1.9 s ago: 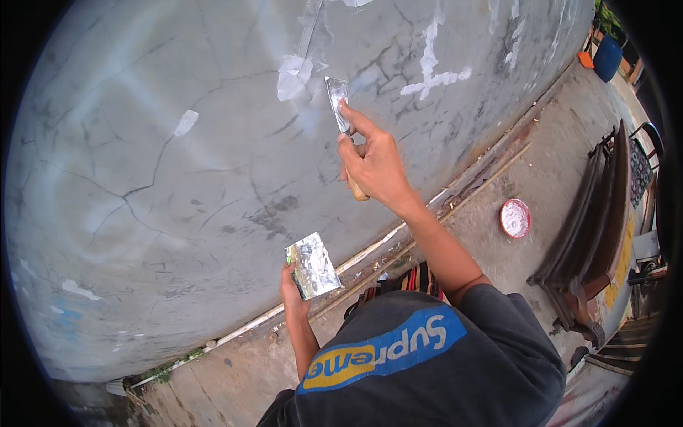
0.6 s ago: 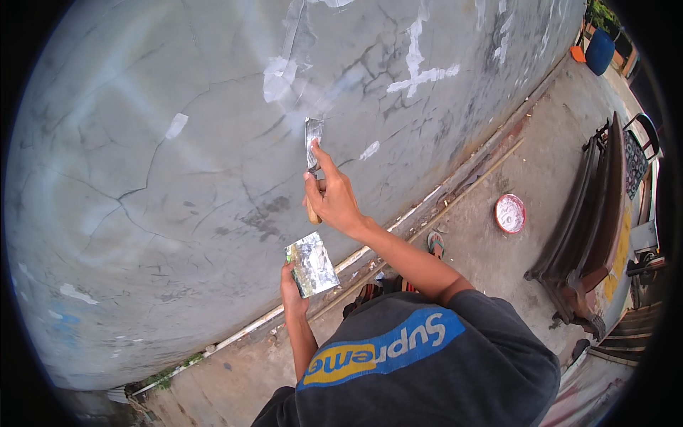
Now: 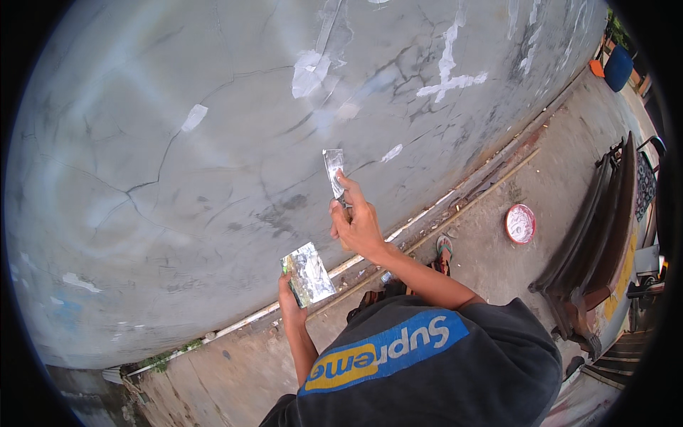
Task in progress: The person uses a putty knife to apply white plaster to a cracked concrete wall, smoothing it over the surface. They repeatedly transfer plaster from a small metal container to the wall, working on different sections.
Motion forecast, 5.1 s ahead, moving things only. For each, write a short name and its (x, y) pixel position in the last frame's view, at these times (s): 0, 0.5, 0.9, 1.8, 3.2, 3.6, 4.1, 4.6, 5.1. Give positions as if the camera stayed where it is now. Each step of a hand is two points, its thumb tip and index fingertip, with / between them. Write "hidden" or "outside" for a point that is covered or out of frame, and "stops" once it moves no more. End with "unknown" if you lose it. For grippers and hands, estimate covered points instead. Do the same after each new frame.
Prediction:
putty knife with wooden handle: (339, 195) (336, 201) (335, 189) (351, 173) (360, 170) (370, 163) (365, 154) (373, 148) (367, 155)
left hand: (286, 273)/(294, 263) (291, 271)/(299, 262) (293, 269)/(302, 261) (297, 267)/(306, 258) stops
right hand: (334, 204)/(338, 172) (336, 208)/(337, 171) (338, 202)/(336, 164) (347, 187)/(348, 151) (358, 188)/(358, 148) (364, 180)/(364, 143) (361, 166)/(364, 135) (371, 166)/(369, 126) (370, 169)/(363, 134)

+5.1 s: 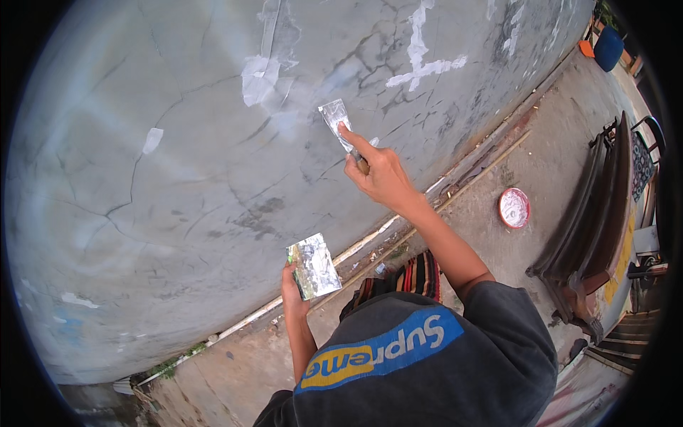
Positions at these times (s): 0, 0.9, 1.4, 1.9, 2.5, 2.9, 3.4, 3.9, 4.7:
putty knife with wooden handle: (349, 148) (353, 146) (351, 149) (345, 156) (362, 165) (370, 149) (352, 135) (360, 140) (374, 136)
right hand: (353, 162)/(343, 128) (356, 162)/(350, 129) (356, 164)/(346, 132) (347, 169)/(339, 139) (365, 175)/(360, 146) (372, 162)/(367, 137) (351, 144)/(349, 122) (365, 152)/(357, 124) (374, 153)/(368, 123)

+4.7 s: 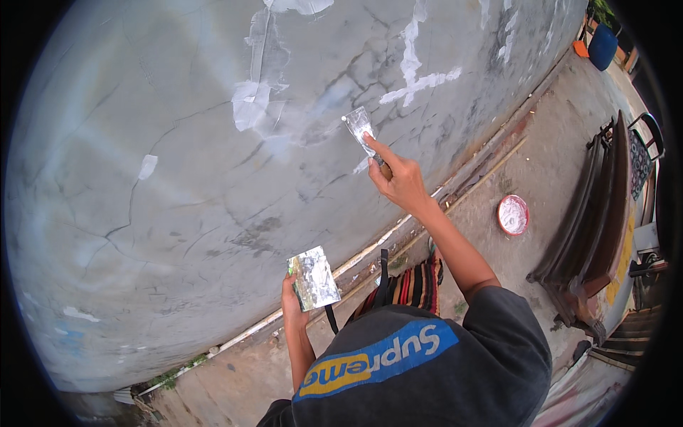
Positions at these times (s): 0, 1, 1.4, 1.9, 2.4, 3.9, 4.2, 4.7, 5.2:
putty knife with wooden handle: (370, 151) (360, 209) (360, 254) (354, 267) (421, 261) (551, 235) (538, 248) (520, 252) (514, 262)
flat metal plate with plaster: (314, 279) (323, 251) (313, 251) (324, 248) (353, 253) (460, 284) (458, 288) (455, 289) (446, 278)
left hand: (291, 274)/(301, 264) (308, 251)/(319, 243) (294, 248)/(305, 240) (308, 245)/(320, 241) (337, 246)/(349, 247) (445, 274)/(449, 263) (448, 274)/(448, 266) (444, 274)/(447, 271) (436, 269)/(441, 268)
right hand: (371, 167)/(364, 138) (374, 223)/(354, 202) (370, 262)/(350, 254) (366, 274)/(349, 262) (425, 252)/(415, 257) (554, 243)/(551, 228) (546, 246)/(546, 241) (523, 254)/(519, 243) (519, 266)/(515, 257)

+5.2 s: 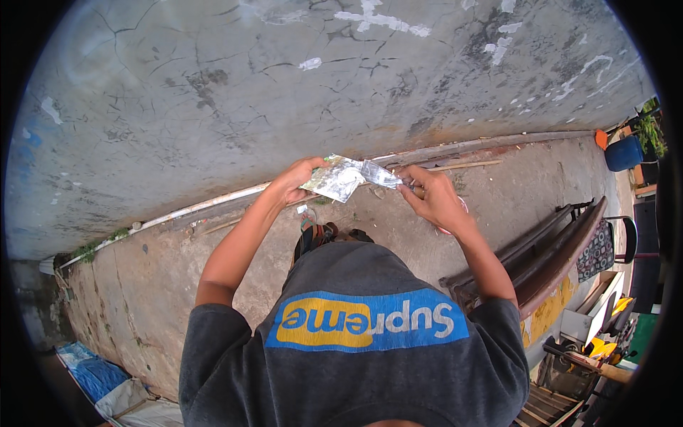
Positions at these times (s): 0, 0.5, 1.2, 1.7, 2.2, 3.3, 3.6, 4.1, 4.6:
putty knife with wooden handle: (399, 184) (398, 182) (386, 173) (382, 192) (398, 163) (307, 52) (286, 62) (290, 60) (293, 60)
flat metal plate with plaster: (334, 178) (335, 176) (330, 177) (338, 194) (288, 187) (191, 96) stops
left hand: (326, 161)/(334, 168) (325, 159)/(334, 165) (320, 161)/(329, 167) (327, 179)/(330, 181) (271, 179)/(286, 176) (192, 72)/(206, 76) stops
right hand: (402, 190)/(402, 180) (396, 186)/(397, 176) (393, 181)/(389, 172) (391, 196)/(380, 187) (402, 163)/(392, 151) (301, 59)/(315, 43) (283, 71)/(294, 53) (289, 69)/(297, 55) (293, 68)/(300, 52)

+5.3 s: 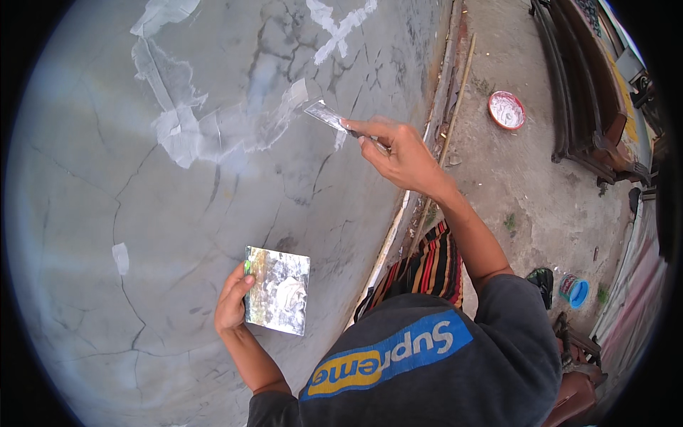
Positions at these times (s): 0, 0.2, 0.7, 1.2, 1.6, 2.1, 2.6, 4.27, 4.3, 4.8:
putty knife with wooden handle: (348, 129) (337, 103) (325, 133) (337, 112) (345, 118) (349, 102) (332, 113) (338, 120) (339, 127) (333, 148)
right hand: (363, 142)/(348, 125) (353, 115)/(337, 98) (331, 147)/(321, 124) (350, 127)/(335, 105) (361, 133)/(343, 111) (355, 101)/(340, 90) (343, 109)/(324, 98) (352, 129)/(339, 108) (351, 135)/(337, 115) (346, 157)/(332, 136)

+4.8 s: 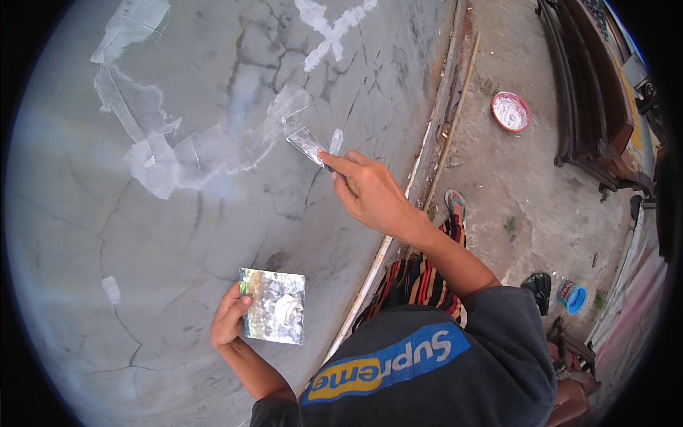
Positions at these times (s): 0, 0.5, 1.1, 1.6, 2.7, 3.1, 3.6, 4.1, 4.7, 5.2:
putty knife with wooden handle: (327, 164) (324, 173) (331, 163) (320, 170) (331, 135) (331, 132) (341, 125) (326, 156) (312, 184) (308, 187)
right hand: (340, 173)/(326, 151) (338, 183)/(324, 161) (344, 172)/(330, 148) (328, 183)/(321, 158) (339, 155)/(331, 130) (332, 149)/(327, 126) (343, 134)/(336, 118) (335, 167)/(324, 145) (312, 192)/(312, 166) (309, 191)/(312, 163)

